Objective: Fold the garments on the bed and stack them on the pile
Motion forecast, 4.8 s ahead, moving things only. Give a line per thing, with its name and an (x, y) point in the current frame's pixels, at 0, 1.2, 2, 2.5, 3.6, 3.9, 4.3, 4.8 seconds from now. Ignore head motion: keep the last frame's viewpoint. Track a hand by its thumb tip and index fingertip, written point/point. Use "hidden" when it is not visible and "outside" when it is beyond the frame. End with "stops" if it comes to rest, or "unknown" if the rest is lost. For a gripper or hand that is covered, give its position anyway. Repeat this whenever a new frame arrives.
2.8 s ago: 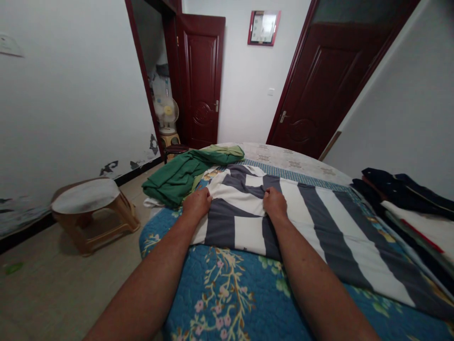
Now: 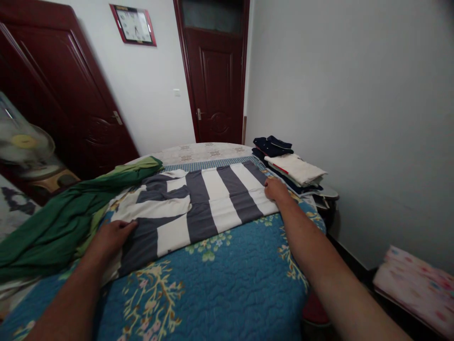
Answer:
left hand: (136, 220)/(130, 229) (140, 210)/(138, 211) (202, 212)/(205, 206) (199, 201)/(198, 202) (186, 231)/(184, 213) (164, 234)/(156, 219) (153, 244)/(136, 232) (195, 223)/(198, 209)
right hand: (269, 186)/(265, 185) (253, 187)/(254, 185) (212, 213)/(216, 211) (214, 215)/(217, 211) (256, 194)/(261, 185) (265, 190)/(272, 184) (256, 193)/(257, 184) (202, 221)/(198, 209)

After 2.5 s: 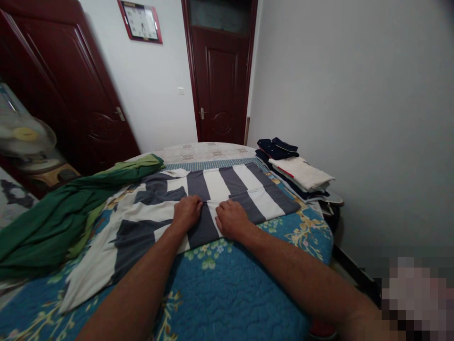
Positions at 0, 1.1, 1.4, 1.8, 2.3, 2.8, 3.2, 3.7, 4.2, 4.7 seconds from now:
left hand: (200, 203)/(199, 204) (186, 234)/(184, 215) (162, 236)/(155, 220) (151, 247)/(133, 233) (196, 226)/(199, 212) (193, 236)/(183, 220) (157, 247)/(150, 230) (141, 257)/(124, 241) (130, 272)/(110, 254) (180, 227)/(174, 216)
right hand: (216, 218)/(218, 214) (259, 198)/(265, 189) (269, 194)/(276, 188) (260, 197)/(261, 187) (203, 225)/(199, 211) (213, 223)/(218, 206) (244, 207)/(249, 195) (266, 199)/(273, 191) (271, 198)/(277, 192) (242, 201)/(251, 194)

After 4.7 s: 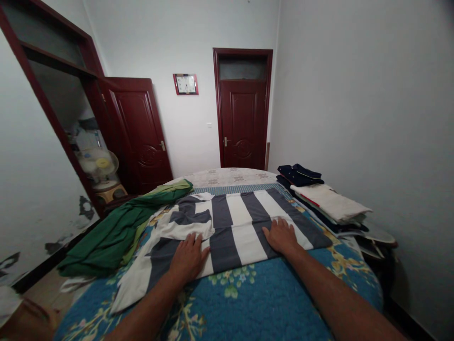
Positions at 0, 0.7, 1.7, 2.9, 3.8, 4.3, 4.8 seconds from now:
left hand: (206, 249)/(202, 237) (191, 241)/(184, 229) (183, 242)/(167, 235) (170, 231)/(169, 228) (165, 232)/(169, 223) (165, 233)/(169, 222) (177, 219)/(174, 222)
right hand: (265, 228)/(274, 221) (279, 222)/(289, 216) (291, 218)/(300, 216) (294, 223)/(297, 220) (209, 212)/(209, 212) stops

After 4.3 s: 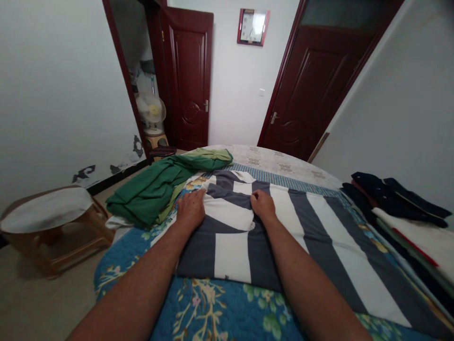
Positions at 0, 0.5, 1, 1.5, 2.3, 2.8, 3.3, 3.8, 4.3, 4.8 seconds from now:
left hand: (199, 202)/(204, 191) (213, 191)/(208, 192) (207, 187)/(211, 182) (221, 195)/(222, 190) (212, 202)/(212, 189) (210, 200)/(210, 187) (209, 200)/(206, 186) (215, 195)/(212, 185) (212, 201)/(218, 185) (208, 222)/(218, 212)
right hand: (253, 196)/(251, 196) (250, 197)/(249, 195) (250, 196)/(248, 195) (250, 196)/(249, 195) (252, 195)/(251, 195) (252, 198)/(249, 197) (252, 196)/(251, 195) (250, 197)/(247, 196) (255, 199)/(253, 198) (262, 238)/(255, 237)

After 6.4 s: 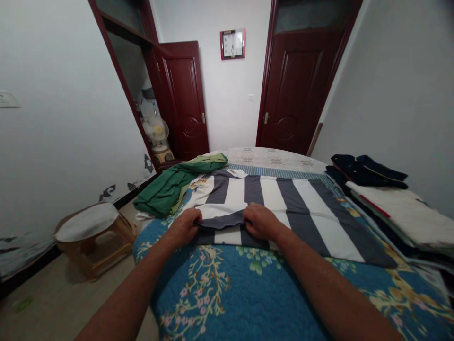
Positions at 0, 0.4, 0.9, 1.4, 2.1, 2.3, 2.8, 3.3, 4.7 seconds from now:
grey and white striped shirt: (267, 207) (267, 208) (265, 209) (264, 207) (264, 208) (264, 207) (264, 207) (262, 209) (260, 214)
left hand: (194, 230)/(199, 225) (199, 240)/(208, 236) (223, 214)/(227, 208) (219, 214)/(211, 202) (196, 188)/(196, 184) (200, 189)/(199, 190) (195, 186)/(195, 188) (195, 185)/(194, 190) (226, 167)/(222, 170)
right hand: (249, 223)/(246, 223) (253, 224)/(249, 225) (239, 216)/(235, 205) (243, 214)/(246, 203) (248, 214)/(253, 203) (249, 214)/(253, 203) (248, 214)/(251, 202) (272, 200)/(277, 193) unknown

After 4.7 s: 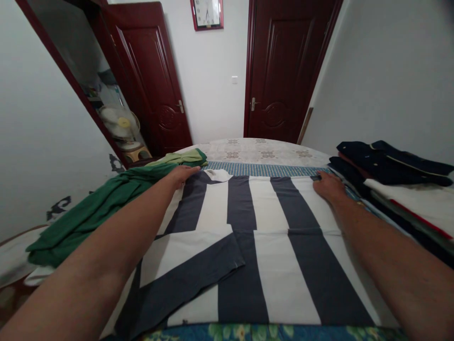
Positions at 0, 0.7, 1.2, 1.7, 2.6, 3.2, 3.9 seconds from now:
grey and white striped shirt: (252, 232) (251, 233) (251, 232) (251, 233) (253, 230) (257, 243) (260, 236)
left hand: (201, 168)/(198, 173) (200, 184)/(200, 179) (207, 191)/(204, 186) (201, 192)/(201, 187) (190, 170)/(189, 168) (158, 240)/(163, 234) (194, 233)/(196, 222)

